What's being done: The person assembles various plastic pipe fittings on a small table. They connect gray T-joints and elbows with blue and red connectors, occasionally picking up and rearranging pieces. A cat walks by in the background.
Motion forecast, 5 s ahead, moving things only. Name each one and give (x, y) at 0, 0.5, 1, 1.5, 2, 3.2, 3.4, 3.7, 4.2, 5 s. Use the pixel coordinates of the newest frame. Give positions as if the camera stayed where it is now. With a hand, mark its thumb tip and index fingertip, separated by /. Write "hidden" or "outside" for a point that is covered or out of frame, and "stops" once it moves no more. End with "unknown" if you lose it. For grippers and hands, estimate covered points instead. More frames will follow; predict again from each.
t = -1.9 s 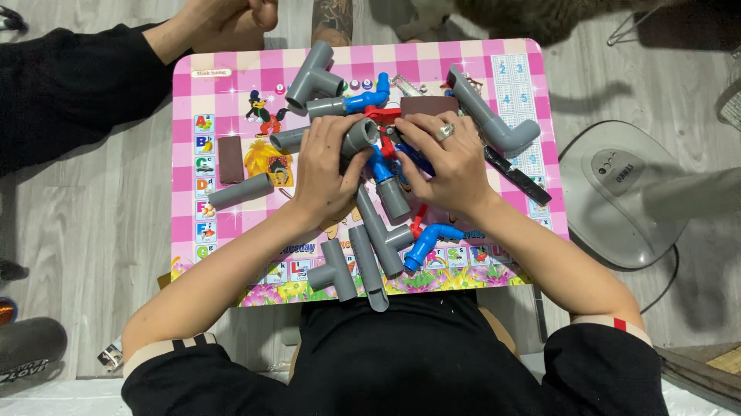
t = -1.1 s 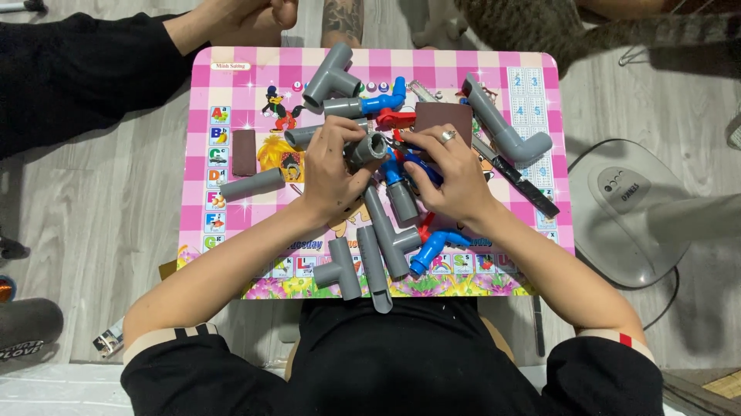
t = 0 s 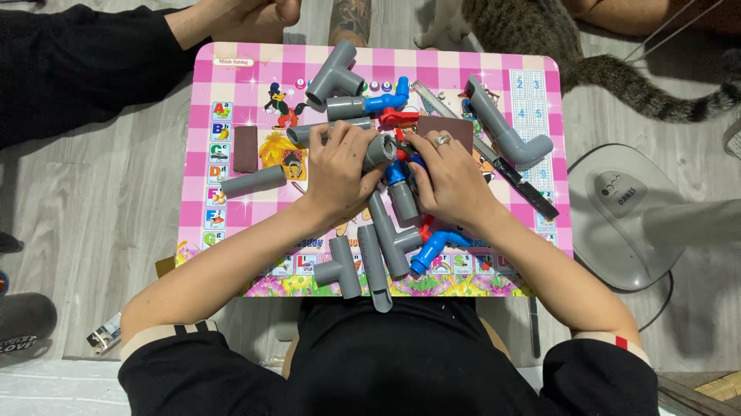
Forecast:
gray PVC pipe fitting with jagged rim: (377, 153) (373, 160) (372, 157) (377, 158) (372, 163) (369, 182) (372, 195) (374, 184) (371, 173) (372, 168)
blue-handled cutting pliers: (415, 158) (410, 165) (417, 164) (417, 162) (416, 166) (414, 181) (418, 189) (420, 178) (417, 171) (408, 167)
left hand: (396, 156)/(380, 135) (395, 170)/(381, 149) (394, 166)/(382, 143) (391, 164)/(383, 142) (397, 174)/(375, 148) (384, 198)/(381, 184) (384, 213)/(381, 199) (395, 201)/(384, 174) (395, 184)/(378, 158) (390, 176)/(378, 152)
right hand: (410, 162)/(406, 138) (406, 169)/(408, 151) (407, 167)/(412, 147) (408, 166)/(409, 135) (405, 171)/(408, 140) (408, 186)/(407, 158) (411, 194)/(409, 164) (409, 189)/(402, 153) (405, 179)/(400, 146) (404, 174)/(404, 147)

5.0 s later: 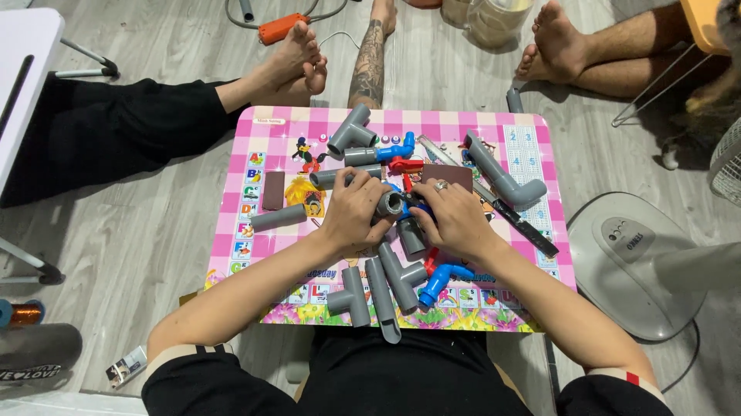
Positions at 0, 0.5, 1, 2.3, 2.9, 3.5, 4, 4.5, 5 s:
gray PVC pipe fitting with jagged rim: (387, 206) (387, 202) (381, 213) (375, 191) (382, 195) (388, 199) (385, 202) (386, 208) (378, 219)
blue-handled cutting pliers: (418, 205) (417, 202) (414, 211) (436, 196) (426, 201) (423, 202) (418, 202) (421, 210) (414, 218)
left hand: (402, 213)/(392, 192) (407, 216)/(385, 192) (401, 225)/(386, 213) (397, 197)/(378, 180) (404, 209)/(384, 182) (407, 213)/(391, 185) (407, 213)/(390, 187) (399, 212)/(383, 190) (391, 216)/(380, 212)
right hand: (415, 210)/(415, 188) (410, 204)/(410, 182) (414, 214)/(411, 197) (424, 198)/(424, 178) (412, 197)/(411, 178) (411, 198)/(412, 183) (412, 202)/(413, 184) (406, 208)/(411, 191) (403, 217)/(396, 195)

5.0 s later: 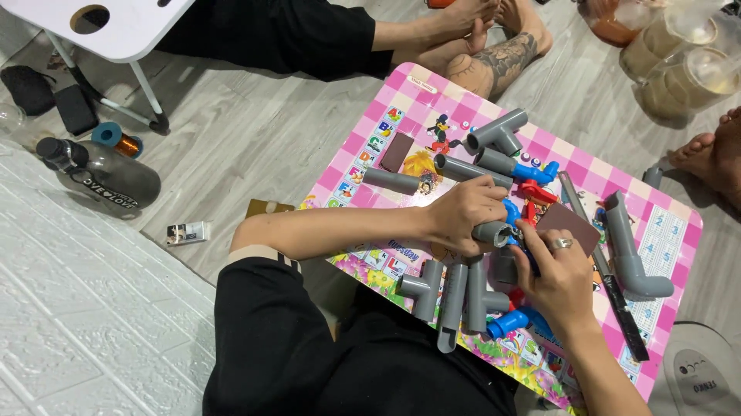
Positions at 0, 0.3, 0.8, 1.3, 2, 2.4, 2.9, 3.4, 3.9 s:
left hand: (508, 238)/(496, 228) (506, 234)/(503, 226) (507, 238)/(505, 225) (517, 239)/(503, 223) (515, 224)/(506, 218) (508, 230)/(500, 224) (509, 232)/(504, 222) (508, 234)/(501, 226) (502, 239)/(498, 231)

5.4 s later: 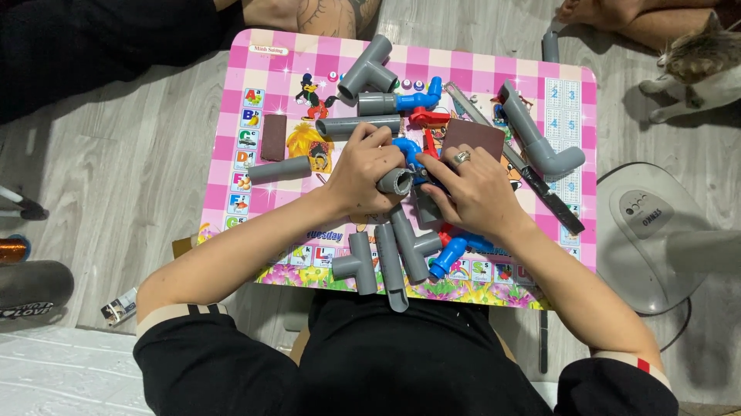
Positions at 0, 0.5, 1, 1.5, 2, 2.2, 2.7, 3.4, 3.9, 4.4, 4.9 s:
gray PVC pipe fitting with jagged rim: (394, 181) (394, 182) (389, 186) (390, 172) (398, 152) (399, 155) (402, 162) (408, 166) (396, 172) (394, 171) (392, 163)
blue-handled cutting pliers: (430, 179) (427, 179) (422, 187) (428, 176) (440, 167) (441, 168) (444, 170) (435, 172) (429, 176) (428, 176) (430, 170)
left hand: (410, 178)/(399, 174) (411, 179)/(398, 174) (405, 195)/(392, 187) (412, 183)/(400, 162) (414, 163)/(408, 138) (415, 164)/(408, 137) (416, 171)/(408, 143) (419, 171)/(413, 146) (415, 174)/(403, 168) (412, 173)/(403, 157) (415, 168)/(395, 149)
right hand: (423, 184)/(420, 159) (419, 183)/(418, 157) (416, 184)/(413, 159) (425, 177)/(422, 157) (432, 167)/(434, 149) (430, 168)/(433, 151) (431, 168)/(432, 150) (429, 171)/(432, 155) (424, 179)/(425, 156) (421, 177)/(423, 151) (422, 172)/(426, 151)

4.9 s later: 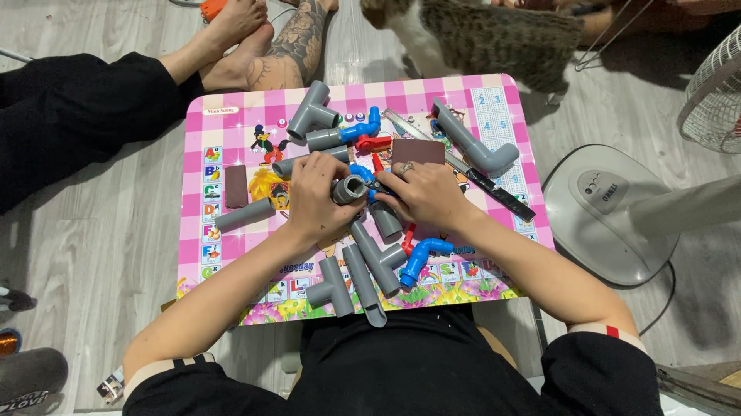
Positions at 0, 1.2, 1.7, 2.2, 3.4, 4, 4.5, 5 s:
gray PVC pipe fitting with jagged rim: (348, 191) (351, 183) (349, 182) (354, 176) (354, 187) stops
left hand: (371, 191)/(348, 177) (374, 186)/(347, 173) (371, 185)/(347, 172) (369, 185)/(362, 157) (378, 197)/(358, 169) (369, 189)/(362, 162) (370, 191)/(360, 165) (371, 191)/(362, 159)

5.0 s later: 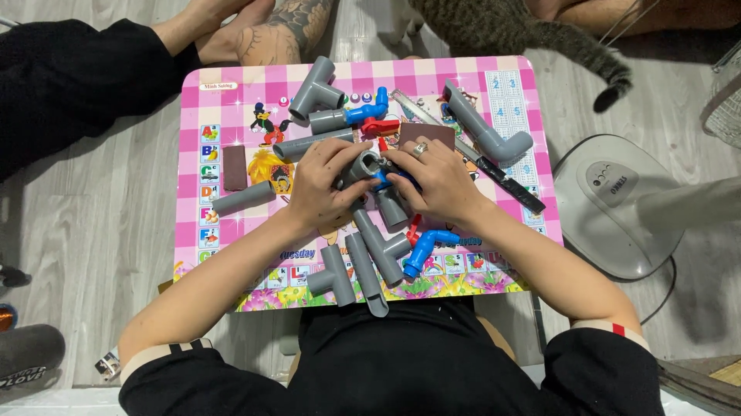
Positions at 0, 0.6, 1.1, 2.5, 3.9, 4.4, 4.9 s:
gray PVC pipe fitting with jagged rim: (359, 169) (366, 180) (349, 163) (339, 166) (340, 160) (321, 156) (333, 166)
left hand: (379, 178)/(371, 143) (373, 181)/(378, 151) (366, 167)/(361, 140) (375, 181)/(376, 161) (372, 173)/(369, 164) (357, 158)/(352, 151) (366, 171)/(366, 163)

